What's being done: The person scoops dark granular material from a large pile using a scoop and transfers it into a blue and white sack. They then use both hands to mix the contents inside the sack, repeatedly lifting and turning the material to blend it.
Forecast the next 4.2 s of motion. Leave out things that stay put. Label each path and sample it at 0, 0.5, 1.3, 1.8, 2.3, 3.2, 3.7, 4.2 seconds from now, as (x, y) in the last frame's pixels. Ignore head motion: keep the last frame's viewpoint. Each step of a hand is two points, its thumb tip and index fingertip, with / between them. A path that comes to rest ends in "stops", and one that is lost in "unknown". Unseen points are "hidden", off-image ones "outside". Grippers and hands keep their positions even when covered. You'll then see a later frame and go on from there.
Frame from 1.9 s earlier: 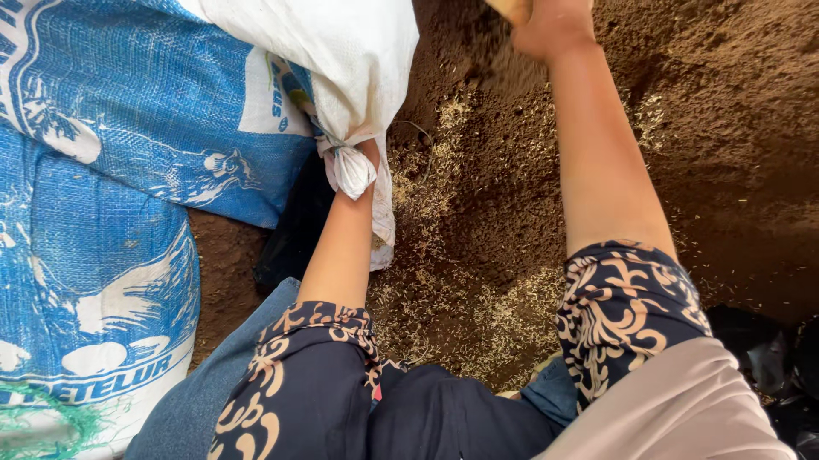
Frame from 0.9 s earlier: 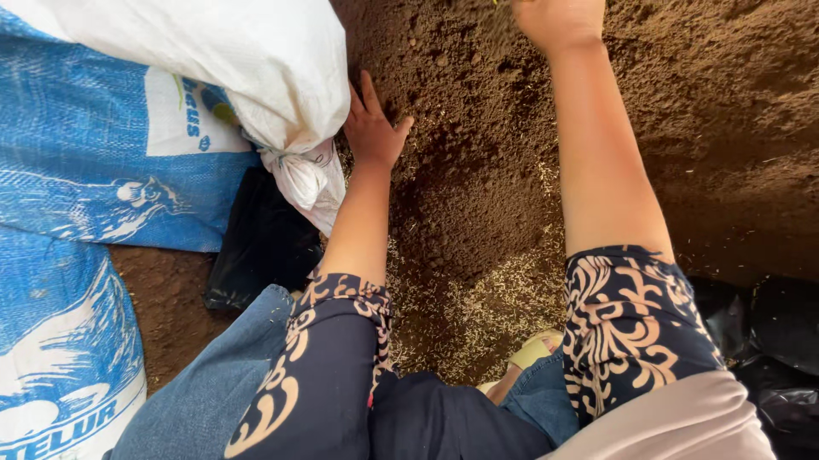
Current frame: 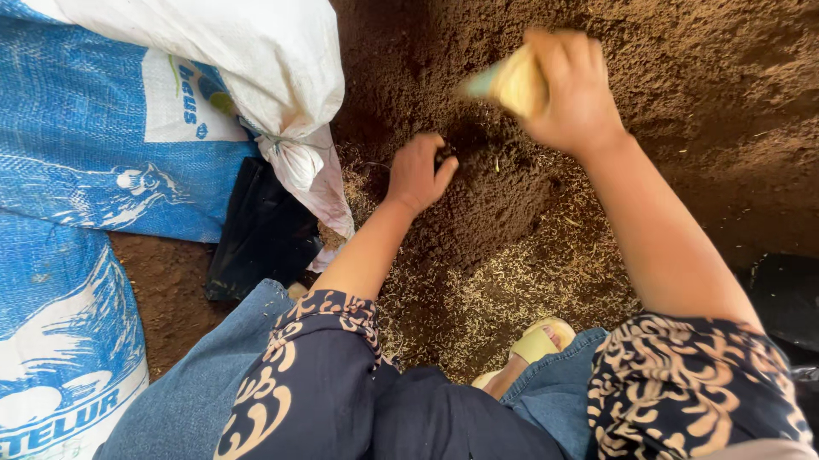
yellow plastic scoop: (512, 83) outside (468, 138) hidden hidden (489, 146) (483, 70) (483, 70)
left hand: (455, 165)/(439, 144) (449, 169)/(423, 139) (395, 140)/(359, 112) (434, 156)/(395, 119) (431, 154)/(394, 117) (440, 214)/(433, 204) (415, 191)/(393, 143) (410, 191)/(396, 148)
right hand: (514, 101)/(527, 38) (388, 1)/outside (497, 134)/(461, 84) unknown

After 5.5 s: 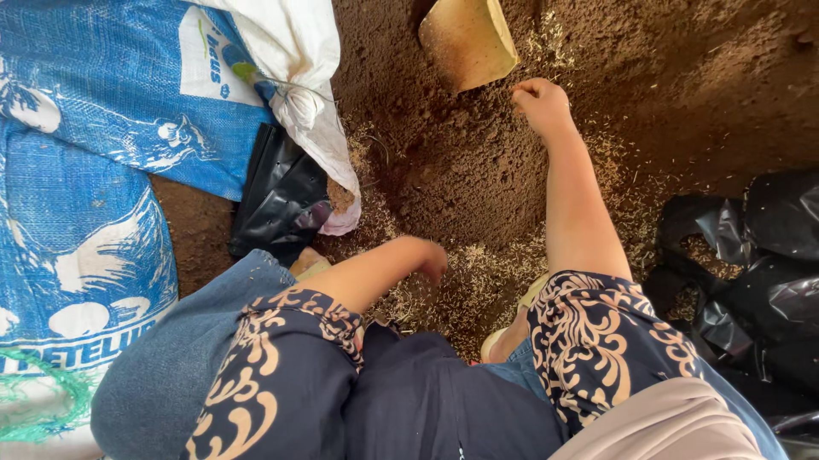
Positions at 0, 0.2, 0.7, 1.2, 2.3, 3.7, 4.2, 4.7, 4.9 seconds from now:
yellow plastic scoop: (470, 41) (470, 41) (481, 27) outside (496, 134) (511, 135) (537, 48) outside (497, 3)
left hand: (436, 279)/(438, 274) (445, 188)/(444, 185) (443, 163)/(432, 129) (448, 166)/(430, 133) (471, 207)/(453, 165) (456, 165)/(443, 145) (430, 171)/(412, 145) stops
right hand: (518, 94)/(517, 91) (540, 73)/(542, 64) (488, 52)/(534, 13) (669, 49)/outside (520, 154)/(507, 104) (535, 147)/(527, 86) unknown

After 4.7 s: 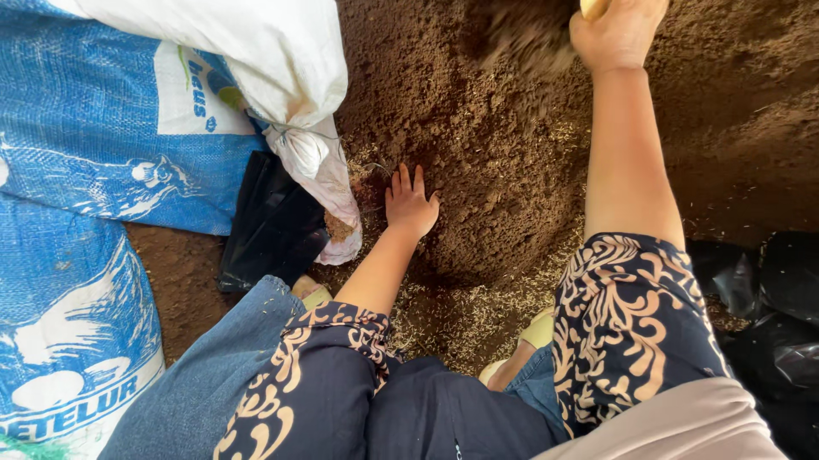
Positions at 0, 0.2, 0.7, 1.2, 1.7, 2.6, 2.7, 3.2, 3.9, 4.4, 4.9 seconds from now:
yellow plastic scoop: (592, 8) (522, 38) (510, 169) (490, 111) (471, 56) (420, 38) (413, 35) (387, 26) (451, 33) (467, 112) (480, 178)
left hand: (435, 195)/(417, 166) (434, 195)/(417, 168) (426, 177)/(395, 149) (423, 185)/(397, 146) (430, 180)/(412, 148) (390, 139)/(351, 109) (393, 140)/(351, 110) (393, 138)/(366, 112) (410, 154)/(386, 130) (397, 142)/(359, 120) (400, 142)/(375, 125)
right hand: (571, 38)/outside (538, 65)/outside (531, 167)/(510, 112) outside (506, 89)/(484, 16) unknown

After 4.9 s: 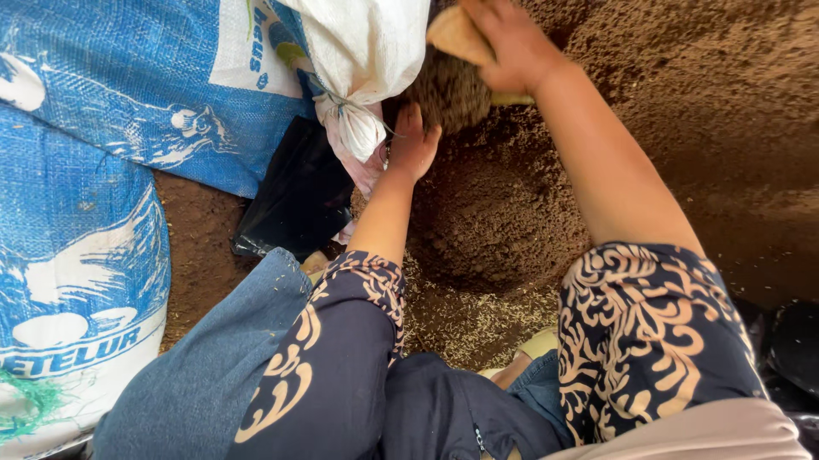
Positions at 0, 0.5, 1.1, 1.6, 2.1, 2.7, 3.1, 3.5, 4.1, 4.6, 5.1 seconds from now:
yellow plastic scoop: (538, 158) (530, 208) (564, 192) (699, 173) (677, 253) stops
stack of flat black plastic bags: (294, 190) (294, 190) (294, 190) (294, 190) (294, 190) (294, 190) (294, 190) (294, 190) (310, 185) (378, 191) (551, 318)
left hand: (439, 124)/(415, 101) (479, 226)/(462, 194) (485, 236)/(483, 207) (486, 245)/(481, 201) (494, 242)/(514, 208) (495, 240)/(515, 206) (451, 228)/(457, 185) (415, 210)/(415, 182) (306, 184)/(282, 154) (354, 177)/(352, 156) (522, 230)/(506, 194)

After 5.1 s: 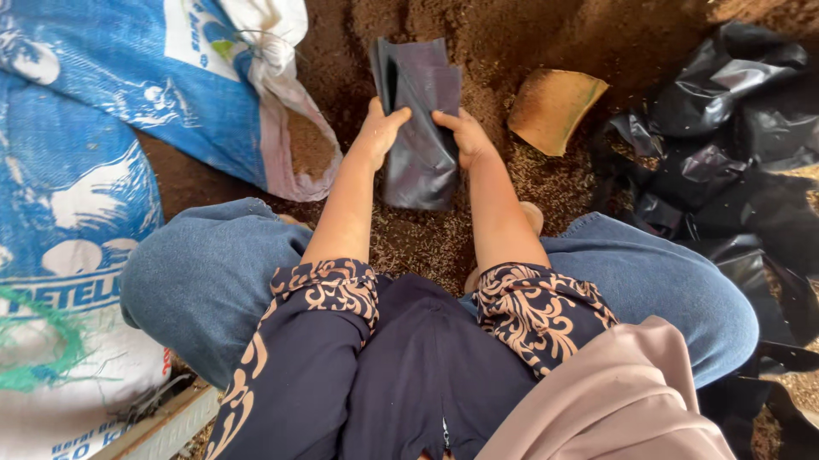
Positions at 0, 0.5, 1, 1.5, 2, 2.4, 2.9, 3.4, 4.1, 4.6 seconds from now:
stack of flat black plastic bags: (418, 123) (595, 134) (574, 169) (531, 144) stops
blue and white sack with a tied corner: (160, 64) (160, 64) (160, 64) (160, 64) (200, 59) (207, 51) (170, 15) (183, 19) (197, 24) (208, 32)
left hand: (409, 110)/(395, 98) (461, 138)/(450, 135) (448, 134)/(442, 130) (308, 153)/(293, 149) (292, 77)/(287, 73) (325, 90)/(322, 86) (361, 98)/(354, 100) (311, 88)/(313, 86) (198, 10)/(203, 22) (178, 39)/(140, 38)
right hand: (436, 110)/(435, 103) (602, 139)/(607, 128) (595, 164)/(618, 160) (383, 135)/(381, 133) (391, 122)/(394, 110) (388, 50)/(390, 53) outside outside (329, 88)/(322, 85) (307, 35)/(316, 26)

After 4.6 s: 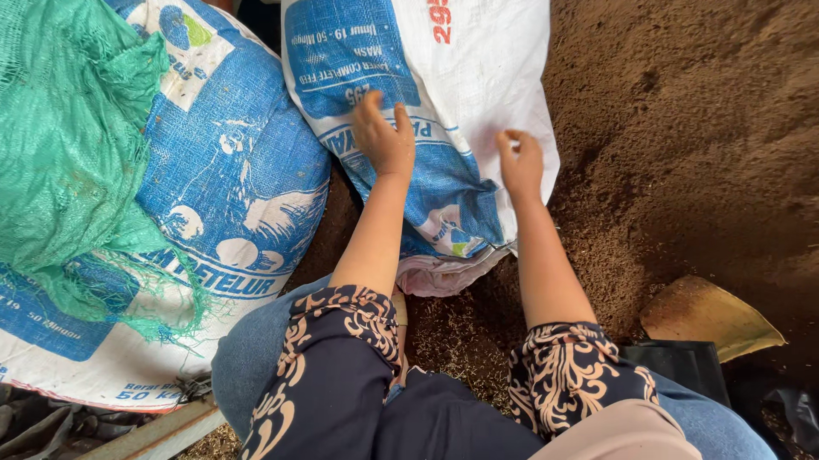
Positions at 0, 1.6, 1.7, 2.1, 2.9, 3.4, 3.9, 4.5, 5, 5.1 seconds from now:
blue and white sack with a tied corner: (422, 109) hidden (423, 120) (404, 113) (405, 117) stops
handful of tan rice husks: hidden hidden hidden hidden (465, 215) (480, 205) (554, 229) (553, 247) (555, 239) (550, 239)

